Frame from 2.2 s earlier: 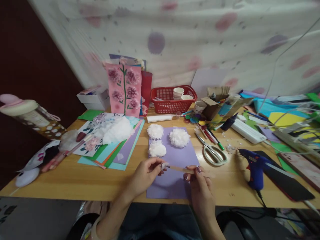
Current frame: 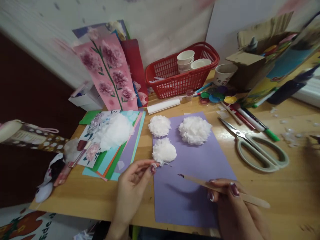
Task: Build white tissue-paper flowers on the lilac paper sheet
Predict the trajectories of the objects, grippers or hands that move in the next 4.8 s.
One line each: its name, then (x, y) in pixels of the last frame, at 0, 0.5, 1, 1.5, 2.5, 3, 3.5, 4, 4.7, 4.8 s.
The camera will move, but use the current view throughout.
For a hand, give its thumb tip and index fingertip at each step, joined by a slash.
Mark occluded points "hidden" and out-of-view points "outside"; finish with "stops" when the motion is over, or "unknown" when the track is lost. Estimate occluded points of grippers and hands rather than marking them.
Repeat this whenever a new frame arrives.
pointed wooden craft stick: (223, 190) (214, 187) (193, 179) (185, 174) (176, 175) (236, 183) (237, 183) (239, 182) (232, 191) (234, 190)
small white tissue-paper piece: (157, 165) (159, 158) (160, 157) (161, 156) hidden hidden hidden hidden hidden hidden
small white tissue-paper piece: hidden hidden hidden hidden hidden hidden hidden (124, 140) (190, 186) (189, 182)
left hand: (154, 166)/(154, 162) (156, 160)/(155, 155) (156, 155)/(153, 149) (157, 154)/(152, 148) (153, 169)/(147, 159) (115, 173)/(117, 170) (120, 139)/(123, 133) (127, 144)/(125, 139) (199, 190)/(188, 173) (197, 188)/(186, 170)
right hand: (229, 188)/(212, 186) (207, 184)/(198, 177) (188, 180)/(179, 171) (183, 179)/(174, 167) (173, 175)/(163, 165) (230, 184)/(222, 172) unknown

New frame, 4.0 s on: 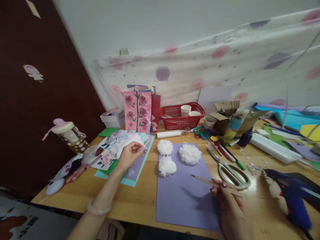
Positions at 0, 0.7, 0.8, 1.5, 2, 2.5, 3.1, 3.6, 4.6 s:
pointed wooden craft stick: (216, 185) (209, 184) (210, 183) (209, 184) (210, 187) (211, 188) (208, 185) (209, 186) (197, 186)
small white tissue-paper piece: (144, 147) (185, 183) (185, 181) (189, 182) (191, 186) (190, 187) (188, 186) (187, 187) (165, 170)
left hand: (147, 150)/(144, 148) (191, 186)/(184, 177) (190, 186)/(183, 176) (187, 186)/(190, 181) (185, 185)/(189, 188) (187, 187)/(189, 187) (185, 182)/(187, 184) (186, 181)/(189, 186) (163, 169)/(163, 168)
right hand: (219, 183)/(215, 187) (198, 187)/(203, 190) (197, 187)/(204, 189) (195, 184)/(204, 191) (196, 186)/(204, 192) (196, 189)/(206, 198) (196, 193)/(204, 200) (195, 196)/(203, 203) (195, 184)/(189, 174)

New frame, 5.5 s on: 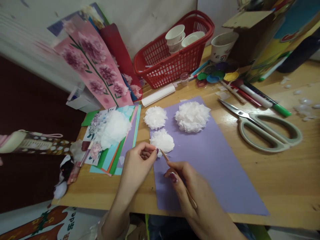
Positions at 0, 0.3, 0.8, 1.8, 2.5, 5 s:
pointed wooden craft stick: (178, 179) (177, 178) (168, 176) (202, 197) (222, 214) hidden
left hand: (158, 150)/(156, 152) (156, 153)/(153, 153) (154, 168)/(152, 170) (171, 186)/(167, 166) (178, 197)/(176, 206) (106, 117)/(109, 118)
right hand: (172, 174)/(166, 169) (170, 173)/(164, 169) (161, 171)/(159, 170) (246, 184)/(203, 196) (274, 191)/(232, 219) unknown

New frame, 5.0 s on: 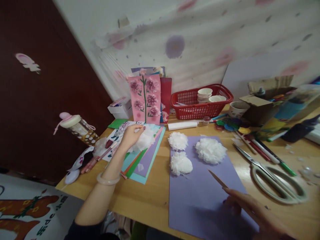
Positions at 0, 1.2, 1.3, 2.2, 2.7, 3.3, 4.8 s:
pointed wooden craft stick: hidden (233, 188) (249, 181) (217, 152) (210, 151) (205, 151) (222, 149)
small white tissue-paper piece: (146, 129) (187, 156) (191, 154) (191, 155) (189, 155) hidden hidden
left hand: (145, 127)/(145, 128) (187, 156)/(186, 157) (188, 151)/(187, 152) (190, 151)/(190, 154) (189, 152)/(187, 155) (176, 165)/(173, 159) (157, 144)/(161, 143)

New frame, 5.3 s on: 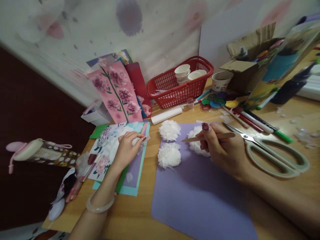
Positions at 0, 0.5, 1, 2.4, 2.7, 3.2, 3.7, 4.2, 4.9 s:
pointed wooden craft stick: (208, 137) (196, 141) (204, 139) (191, 143) (191, 142) (192, 143) (195, 141) (203, 141) (204, 149)
small white tissue-paper piece: (146, 137) (167, 135) (178, 146) hidden hidden hidden hidden hidden hidden
left hand: (143, 138)/(145, 139) (161, 134)/(165, 135) (175, 146)/(178, 147) (172, 172)/(159, 137) (172, 172)/(157, 137) (172, 172)/(159, 137) (172, 172)/(159, 137) (161, 162)/(154, 138) (139, 135)/(138, 136)
right hand: (203, 126)/(201, 143) (191, 133)/(193, 148) (200, 127)/(195, 142) (185, 132)/(189, 149) (184, 132)/(190, 149) (186, 132)/(191, 151) (190, 130)/(192, 146) (200, 129)/(197, 146) (200, 139)/(199, 154)

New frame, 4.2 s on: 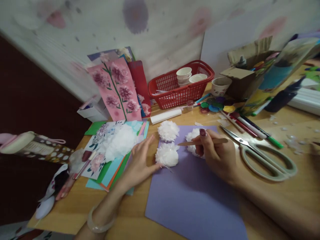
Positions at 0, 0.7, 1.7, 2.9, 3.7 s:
pointed wooden craft stick: (202, 142) (203, 150) (198, 145) (191, 141) (191, 142)
small white tissue-paper piece: hidden (138, 137) (171, 145) hidden hidden
left hand: (159, 161)/(153, 137) (137, 133)/(136, 135) (168, 142)/(170, 135) (168, 181)/(157, 142) (167, 179)/(158, 142)
right hand: (200, 130)/(196, 147) (200, 140)/(197, 155) (195, 134)/(193, 150) (188, 130)/(187, 147) (188, 131)/(189, 148)

